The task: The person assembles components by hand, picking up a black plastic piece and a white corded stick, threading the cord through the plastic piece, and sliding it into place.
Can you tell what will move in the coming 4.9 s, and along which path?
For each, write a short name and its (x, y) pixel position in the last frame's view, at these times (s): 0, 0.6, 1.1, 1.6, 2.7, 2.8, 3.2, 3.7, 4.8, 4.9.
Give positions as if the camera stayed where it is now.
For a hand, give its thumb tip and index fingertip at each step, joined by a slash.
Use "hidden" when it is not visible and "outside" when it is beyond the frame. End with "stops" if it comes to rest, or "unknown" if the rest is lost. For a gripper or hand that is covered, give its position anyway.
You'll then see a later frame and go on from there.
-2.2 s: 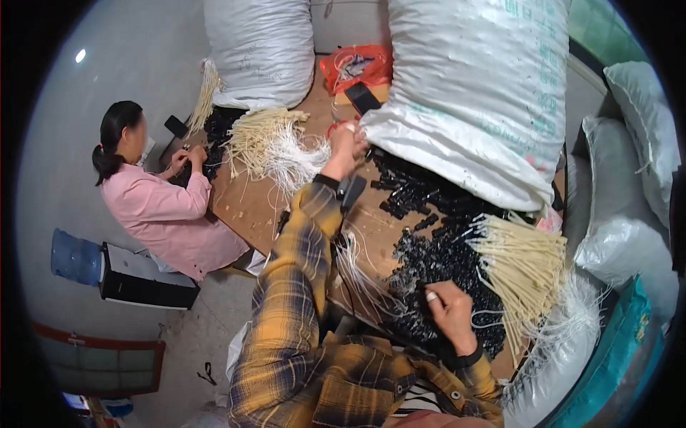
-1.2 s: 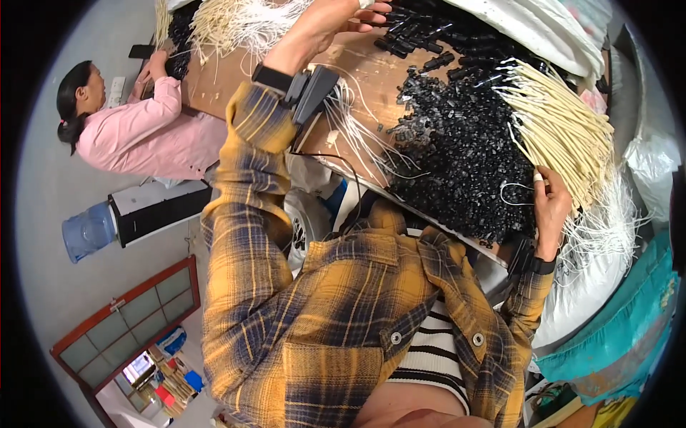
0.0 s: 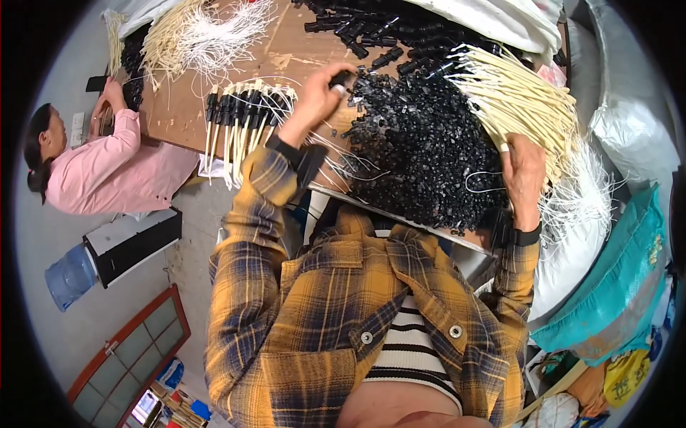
black plastic sleeve: (340, 78) (392, 128) (373, 118) (383, 128) (397, 166) (401, 165) (398, 167) hidden (400, 144) (397, 144)
cream stick with white cord: (497, 135) (418, 147) (374, 117) (353, 136) (382, 170) (386, 167) (383, 169) (375, 157) (378, 140) (377, 145)
small black plastic clip: hidden hidden hidden hidden hidden hidden (334, 126) (405, 146) hidden hidden
left hand: (341, 89)/(353, 71) (383, 128)/(401, 126) (383, 129)/(384, 127) (372, 136)/(389, 120) (369, 135)/(375, 124) (340, 124)/(345, 113) (333, 128)/(334, 118) (401, 145)/(419, 118) (392, 150)/(406, 134) (388, 150)/(402, 133)
right hand: (504, 145)/(505, 139) (444, 156)/(442, 139) (438, 162)/(439, 154) (419, 143)/(416, 134) (413, 156)/(408, 150) (418, 157)/(414, 153) (415, 157)/(413, 156) (410, 150)/(405, 151) (418, 149)/(414, 144) (420, 157)/(410, 142)

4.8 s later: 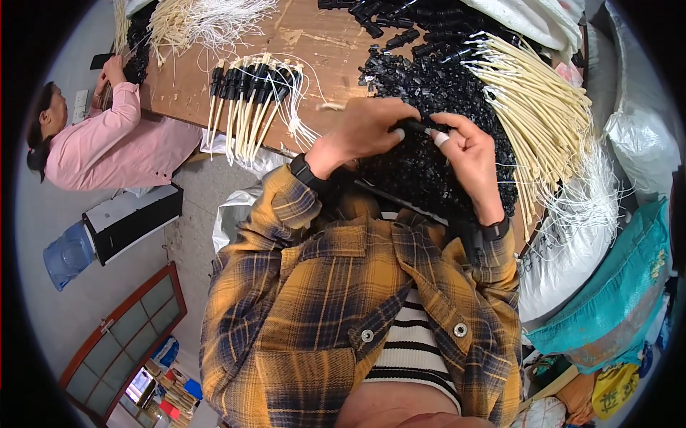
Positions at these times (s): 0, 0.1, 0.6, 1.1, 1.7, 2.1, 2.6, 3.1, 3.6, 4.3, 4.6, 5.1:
black plastic sleeve: (414, 125) (411, 126) (345, 95) (223, 78) (219, 80) (219, 80) (219, 80) (219, 80) (219, 80) hidden hidden hidden
cream stick with white cord: (391, 120) (390, 125) (359, 92) (221, 101) (215, 106) (215, 106) (215, 106) (215, 106) (215, 106) hidden hidden hidden
black plastic sleeve: hidden hidden hidden hidden (363, 38) (387, 77) (404, 109) (397, 97) (416, 113) (409, 122) (415, 123) (411, 142)
cream stick with white cord: hidden hidden hidden hidden (518, 159) (459, 106) (438, 120) (391, 102) (408, 116) (380, 122) (398, 126) (396, 142)
left hand: (404, 132)/(420, 117) (400, 132)/(416, 115) (343, 99)/(348, 91) (229, 79)/(220, 67) (358, 35)/(366, 22) (386, 83)/(400, 67) (413, 113)/(426, 112) (397, 102)/(410, 104) (421, 127)/(428, 118) (398, 131)/(417, 112) (403, 139)/(424, 117) (366, 91)/(369, 88)
right hand: (432, 133)/(427, 128) (432, 142)/(424, 125) (419, 108)/(426, 93) (405, 146)/(406, 132) (522, 156)/(526, 150) (474, 132)/(473, 117) (462, 140)/(470, 114) (431, 137)/(432, 120) (431, 138)/(430, 124) (428, 132)/(426, 123) (421, 137)/(418, 129) (427, 137)/(424, 134)

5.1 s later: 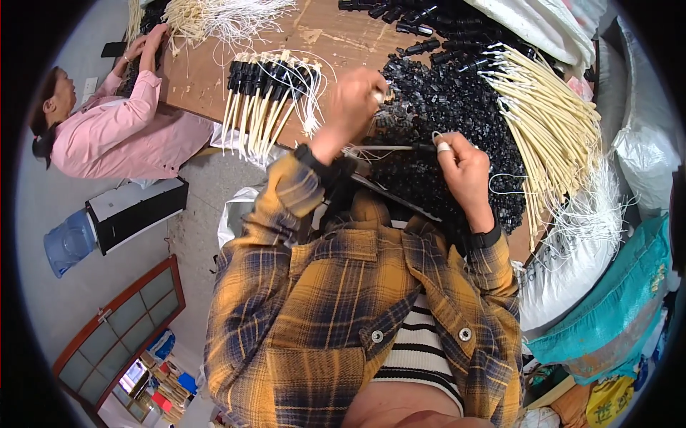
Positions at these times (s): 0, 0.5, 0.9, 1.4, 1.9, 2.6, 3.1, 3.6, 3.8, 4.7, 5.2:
black plastic sleeve: (424, 148) (432, 148) hidden hidden hidden (432, 129) (417, 126) (405, 127) (400, 126) (295, 82) (250, 70)
cream stick with white cord: (409, 148) (417, 147) (417, 141) (422, 136) (420, 136) (422, 128) (409, 129) (396, 128) (390, 129) (380, 124) (244, 96)
small black plastic clip: hidden (382, 83) (444, 132) (438, 128) (439, 127) hidden hidden hidden hidden hidden hidden
left hand: (382, 95)/(385, 92) (371, 87)/(377, 82) (436, 132)/(437, 122) (435, 135)/(440, 123) (435, 130)/(445, 113) (420, 135)/(442, 120) (409, 131)/(418, 115) (397, 131)/(406, 115) (392, 131)/(400, 115) (390, 131)/(402, 125) (258, 76)/(247, 59)
right hand: (440, 143)/(437, 141) (449, 141)/(447, 142) (445, 134)/(440, 138) (443, 135)/(441, 132) (442, 134)/(442, 131) (454, 142)/(448, 129) (444, 148)/(430, 125) (438, 145)/(415, 122) (432, 145)/(406, 123) (406, 136)/(414, 134) (414, 133)/(414, 125)

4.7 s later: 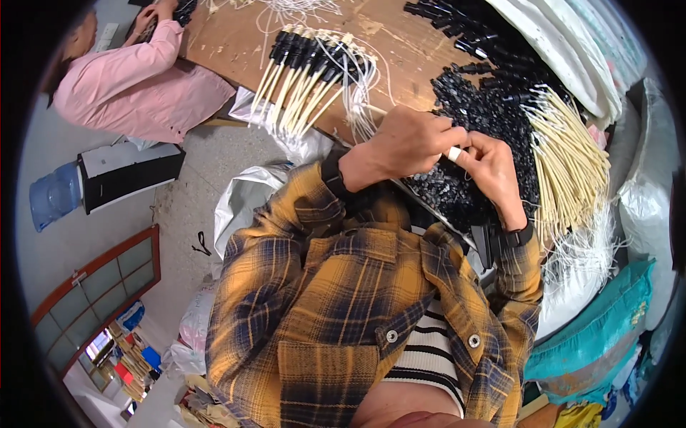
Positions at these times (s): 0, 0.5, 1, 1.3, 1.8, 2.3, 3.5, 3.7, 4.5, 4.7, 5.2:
black plastic sleeve: (349, 69) (300, 44) hidden hidden hidden hidden hidden hidden hidden hidden hidden
cream stick with white cord: (429, 133) (287, 69) hidden hidden hidden hidden hidden hidden hidden hidden hidden
black plastic sleeve: hidden hidden (462, 51) (439, 66) (452, 100) (460, 111) (447, 114) (464, 131) (467, 141) (472, 143) (463, 161)
cream stick with white cord: hidden hidden hidden (537, 200) (536, 182) (516, 152) (448, 114) (461, 132) (452, 137) (457, 143) (453, 159)
left hand: (438, 141)/(452, 139) (307, 53)/(300, 32) (448, 49)/(462, 50) (428, 63)/(445, 60) (451, 107)/(461, 98) (460, 121)/(472, 114) (454, 125)/(458, 120) (465, 141)/(469, 135) (453, 146)/(472, 140) (456, 152)/(473, 141) (436, 114)/(445, 109)
right hand: (450, 150)/(457, 149) (458, 149)/(460, 141) (552, 197)/(556, 194) (543, 199)/(546, 196) (542, 187)/(545, 188) (527, 187)/(528, 179) (470, 157)/(482, 152) (466, 159)/(475, 154) (474, 155)/(476, 147) (471, 158)/(473, 151) (476, 162)/(472, 156)

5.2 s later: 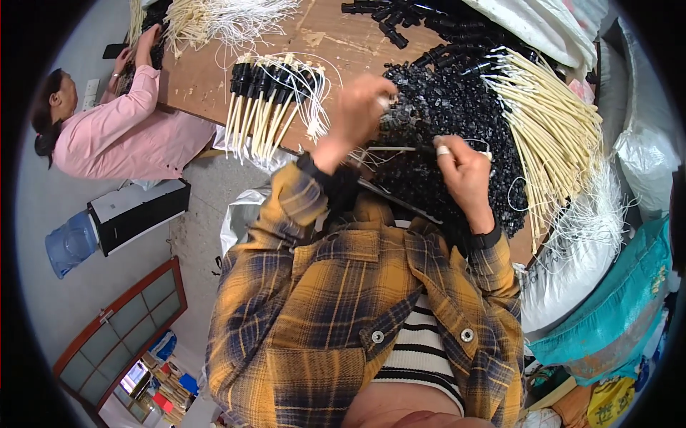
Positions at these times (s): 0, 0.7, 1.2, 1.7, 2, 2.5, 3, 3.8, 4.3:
black plastic sleeve: (427, 149) (429, 143) (430, 138) (391, 113) (364, 98) hidden hidden hidden hidden
cream stick with white cord: (416, 149) (429, 138) (420, 128) (420, 131) (370, 95) hidden hidden hidden hidden
black plastic sleeve: hidden hidden hidden hidden hidden hidden (395, 56) (418, 121) (414, 112)
cream stick with white cord: hidden hidden hidden hidden hidden hidden (529, 156) (448, 133) (411, 114)
small black plastic clip: (391, 100) (439, 128) hidden hidden hidden hidden hidden hidden hidden
left hand: (389, 108)/(396, 101) (435, 129)/(440, 123) (429, 132)/(444, 119) (426, 143)/(450, 134) (355, 95)/(366, 88) (353, 74)/(361, 52) (385, 60)/(391, 48) (401, 119)/(430, 120) (420, 125)/(424, 117)
right hand: (441, 146)/(436, 141) (445, 132)/(446, 126) (447, 145)/(445, 136) (439, 148)/(442, 146) (449, 115)/(452, 107) (477, 130)/(479, 123) (533, 156)/(535, 152) (475, 143)/(477, 121) (424, 148)/(431, 131)

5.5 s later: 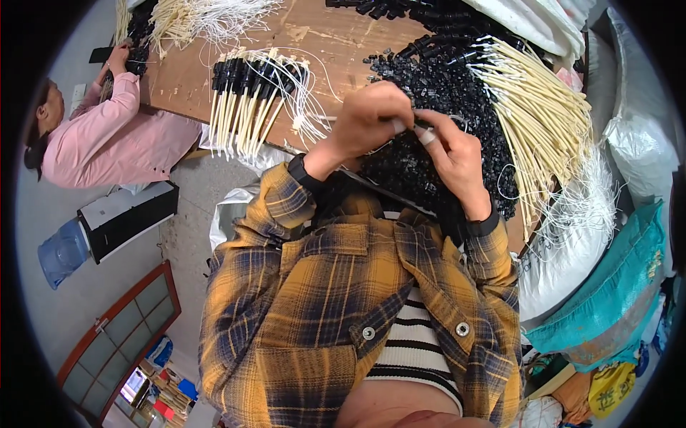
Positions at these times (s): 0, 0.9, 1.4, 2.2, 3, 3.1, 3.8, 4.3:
cream stick with white cord: (394, 120) (404, 124) (410, 124) (385, 113) hidden hidden hidden hidden
black plastic sleeve: hidden hidden hidden hidden hidden (415, 52) (416, 85) (442, 133)
cream stick with white cord: hidden hidden hidden hidden hidden (515, 152) (458, 109) (411, 128)
left hand: (406, 125)/(411, 121) (429, 120)/(431, 113) (420, 116)/(422, 111) (410, 125)/(416, 119) (362, 64)/(368, 43) (405, 54)/(415, 41) (410, 95)/(432, 82) (437, 138)/(455, 138)
right hand: (421, 131)/(419, 116) (431, 122)/(426, 124) (430, 126)/(430, 126) (427, 132)/(430, 130) (489, 128)/(492, 120) (517, 133)/(521, 128) (467, 124)/(465, 110) (465, 129)/(470, 120)

